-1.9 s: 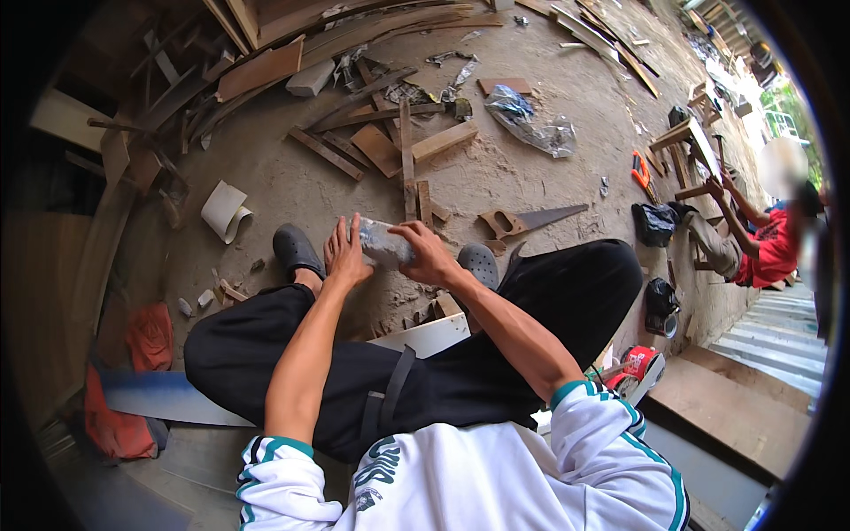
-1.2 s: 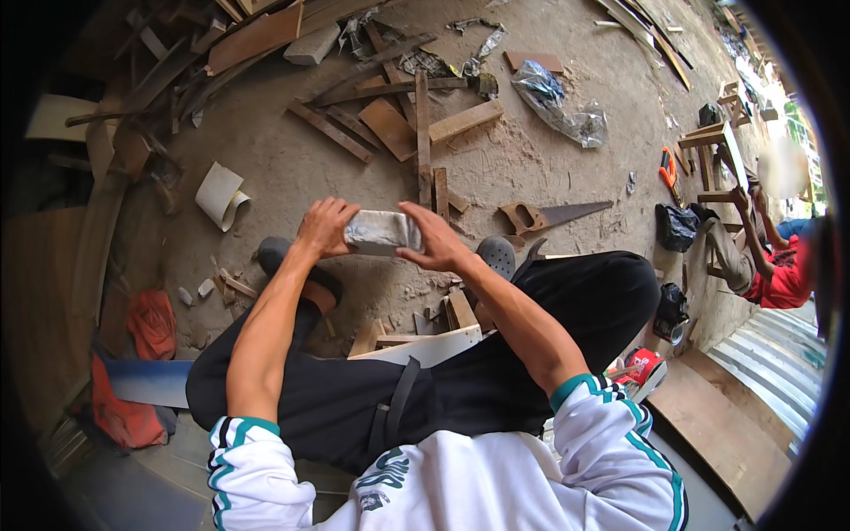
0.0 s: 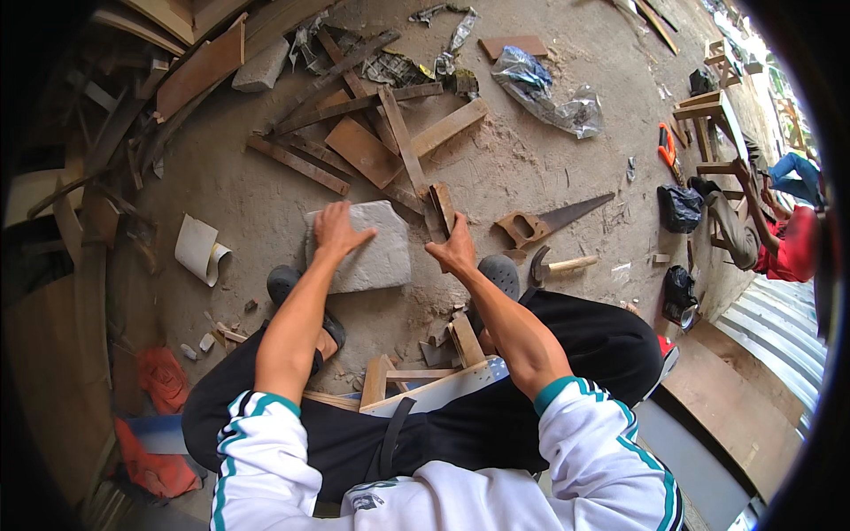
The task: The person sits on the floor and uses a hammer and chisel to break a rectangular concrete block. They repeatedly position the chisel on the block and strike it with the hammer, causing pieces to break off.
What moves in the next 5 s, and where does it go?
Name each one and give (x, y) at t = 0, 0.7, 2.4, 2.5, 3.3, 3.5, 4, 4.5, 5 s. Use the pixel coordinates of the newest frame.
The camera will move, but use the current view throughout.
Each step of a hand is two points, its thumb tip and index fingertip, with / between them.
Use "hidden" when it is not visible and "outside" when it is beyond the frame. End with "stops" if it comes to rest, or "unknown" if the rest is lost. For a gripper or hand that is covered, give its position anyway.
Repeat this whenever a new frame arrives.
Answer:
long dark wooden strip: (409, 159) (332, 174) (275, 258) (276, 258) (299, 264) (305, 259) (297, 254) (307, 252) (302, 246)
short wooden slat: (444, 208) (403, 227) (488, 211) (488, 210) (467, 197) (498, 221) (494, 202) (503, 211) (503, 211)
left hand: (374, 234)/(346, 201) (291, 153)/(286, 162) (154, 307)/(185, 288) (153, 308)/(185, 289) (203, 290)/(239, 276) (212, 276)/(250, 266) (236, 251)/(256, 247) (232, 250)/(258, 246) (233, 246)/(246, 245)
right hand: (431, 244)/(455, 213) (415, 274)/(424, 223) (499, 212)/(495, 204) (498, 212)/(495, 203) (502, 220)/(488, 199) (512, 213)/(506, 208) (519, 193)/(515, 197) (447, 247)/(443, 231) (441, 263)/(440, 277)

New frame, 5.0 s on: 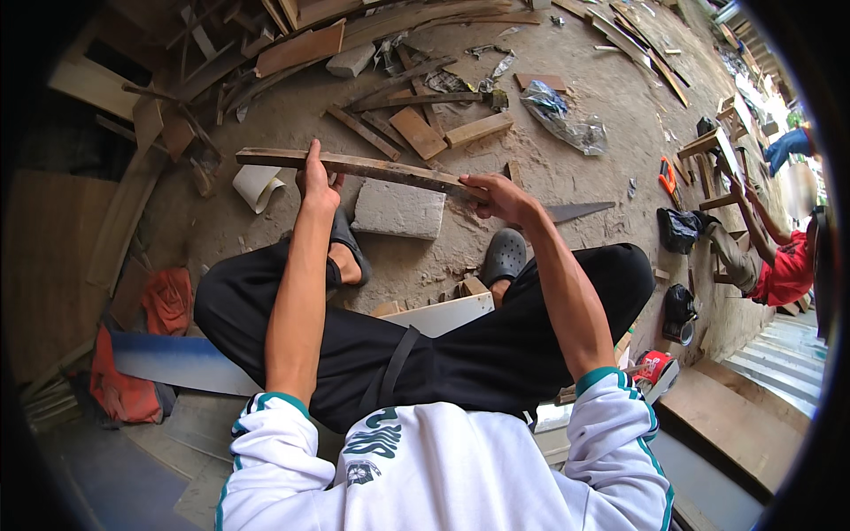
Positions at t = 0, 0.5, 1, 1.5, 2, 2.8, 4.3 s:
long dark wooden strip: (361, 167) (395, 204) (411, 205) (402, 201) (406, 203) (406, 201) (395, 204)
claw hammer with wooden handle: (566, 252) (566, 252) (566, 252) (566, 252) (565, 257) (531, 230) (473, 199)
left hand: (317, 141)/(321, 152) (377, 177)/(369, 184) (419, 206)/(417, 189) (415, 208)/(420, 197) (426, 220)/(424, 188) (423, 186)/(416, 182) (430, 188)/(426, 192)
right hand: (465, 174)/(463, 191) (468, 236)/(472, 226) (483, 207)/(480, 203) (474, 198)/(474, 182) (563, 264)/(566, 256) (527, 244)/(530, 248) (467, 208)/(472, 215)

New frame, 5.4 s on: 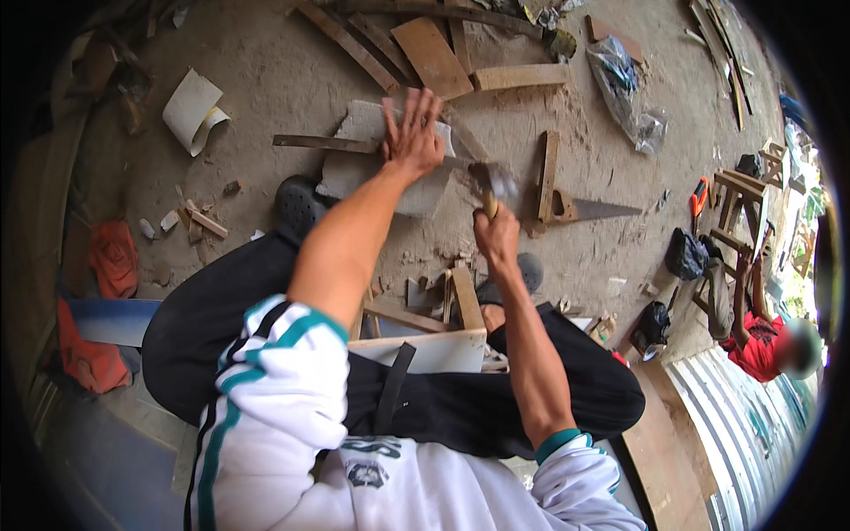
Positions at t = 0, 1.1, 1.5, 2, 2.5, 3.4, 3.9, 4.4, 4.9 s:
long dark wooden strip: (377, 149) (375, 142) (379, 138) (389, 135) (386, 132) (394, 146) (391, 151) (412, 135) (407, 91)
claw hammer with wooden handle: (491, 202) (486, 196) (488, 195) (512, 186) (500, 191) (557, 207) (530, 254) (528, 256) (536, 268)
left hand: (436, 134)/(437, 97) (439, 127)/(442, 88) (437, 130)/(442, 91) (440, 123)/(443, 83) (444, 122)/(449, 82) (439, 160)/(444, 131) (422, 173)/(430, 147) (402, 144)/(405, 124) (414, 104)/(402, 90)
right hand: (482, 203)/(487, 205) (476, 195)/(485, 202) (475, 199)/(480, 205) (490, 188)/(490, 197) (478, 191)/(481, 195) (524, 206)/(527, 223) (506, 253)/(511, 261) (505, 254)/(507, 257) (511, 249)/(511, 252)

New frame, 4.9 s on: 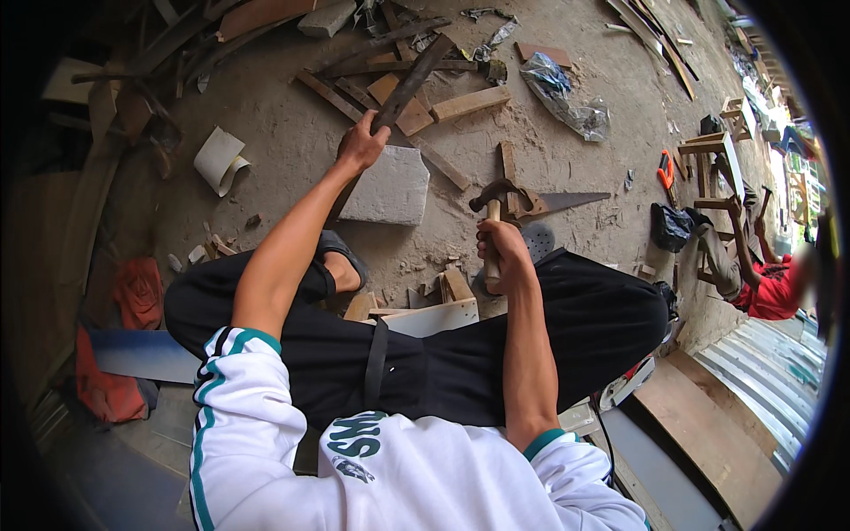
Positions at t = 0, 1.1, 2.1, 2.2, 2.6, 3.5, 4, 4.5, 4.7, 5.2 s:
long dark wooden strip: (382, 122) (394, 192) (402, 184) (404, 188) (402, 187) (422, 196) (428, 194) (424, 187) (424, 187) (418, 188)
claw hammer with wooden handle: (494, 219) (485, 212) (487, 204) (486, 207) (486, 205) (477, 211) (465, 191) (443, 197) (422, 186) (418, 155)
left hand: (387, 128)/(380, 123) (405, 178)/(368, 179) (411, 185)/(392, 161) (414, 189)/(395, 167) (413, 189)/(390, 171) (433, 186)/(412, 195) (397, 165)/(346, 150) (391, 163)/(362, 139) (380, 141)/(366, 141) (380, 140)/(373, 158)
right hand: (482, 226)/(483, 230) (479, 231)/(480, 231) (483, 223)/(483, 210) (486, 225)/(485, 209) (482, 222)/(483, 203) (477, 236)/(483, 207) (469, 214)/(474, 187) (450, 217)/(454, 194) (435, 192)/(444, 191) (418, 148)/(431, 144)

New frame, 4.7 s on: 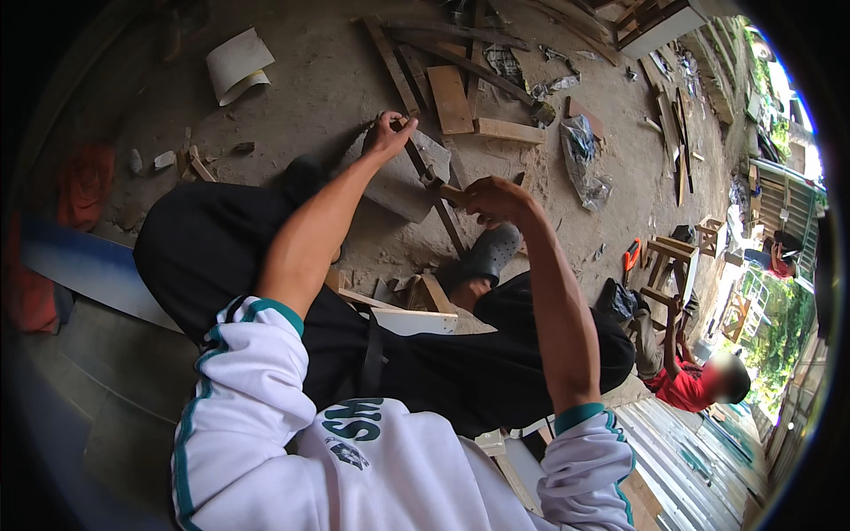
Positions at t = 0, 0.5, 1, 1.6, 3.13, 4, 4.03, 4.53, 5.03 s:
claw hammer with wooden handle: (452, 194) (458, 162) (452, 145) (456, 147) (442, 168) (449, 166) (447, 166) (456, 166) (455, 163)
left hand: (414, 125)/(396, 117) (414, 124)/(396, 137) (411, 122)/(399, 134) (405, 123)/(393, 136) (445, 123)/(444, 133) (467, 159)/(458, 158) (467, 160)/(458, 160) (471, 166)/(464, 166) (473, 163)/(465, 161)
right hand: (463, 206)/(469, 207) (462, 156)/(474, 157) (458, 133)/(463, 139) (467, 106)/(474, 128) (436, 108)/(441, 123) (449, 135)/(462, 140) (448, 138)/(462, 143) (460, 141)/(471, 148) (443, 129)/(462, 130)

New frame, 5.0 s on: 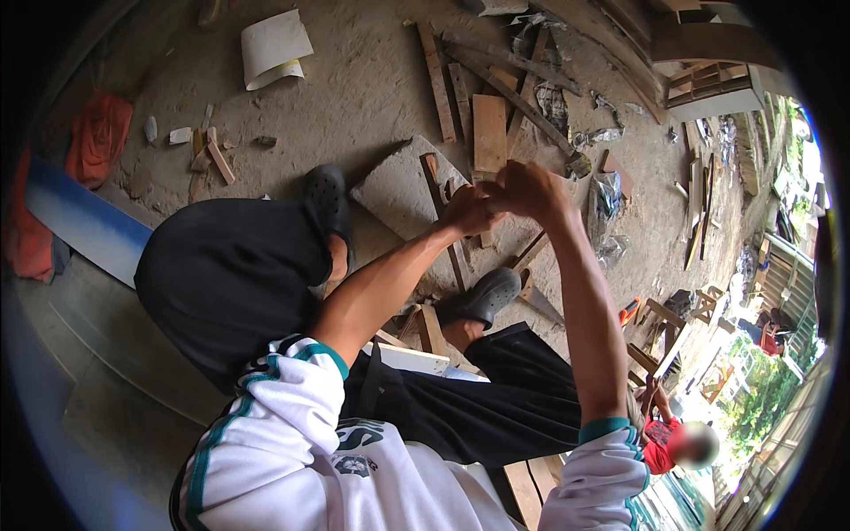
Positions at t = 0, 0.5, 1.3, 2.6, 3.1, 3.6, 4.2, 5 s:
claw hammer with wooden handle: (483, 212) hidden hidden hidden hidden (462, 280) (447, 303) (528, 353)
left hand: (501, 212)/(494, 207) (504, 218)/(496, 215) (498, 232)/(497, 218) (494, 243)/(501, 232) (501, 236)/(507, 211) (475, 310)/(470, 302) (440, 310)/(442, 300) (490, 319)/(499, 310)
right hand: (481, 183)/(500, 184) (453, 191)/(487, 151) (453, 200)/(492, 156) (452, 225)/(475, 198) (430, 184)/(471, 147) (481, 294)/(515, 288) (445, 324)/(454, 325) (522, 380)/(526, 383)

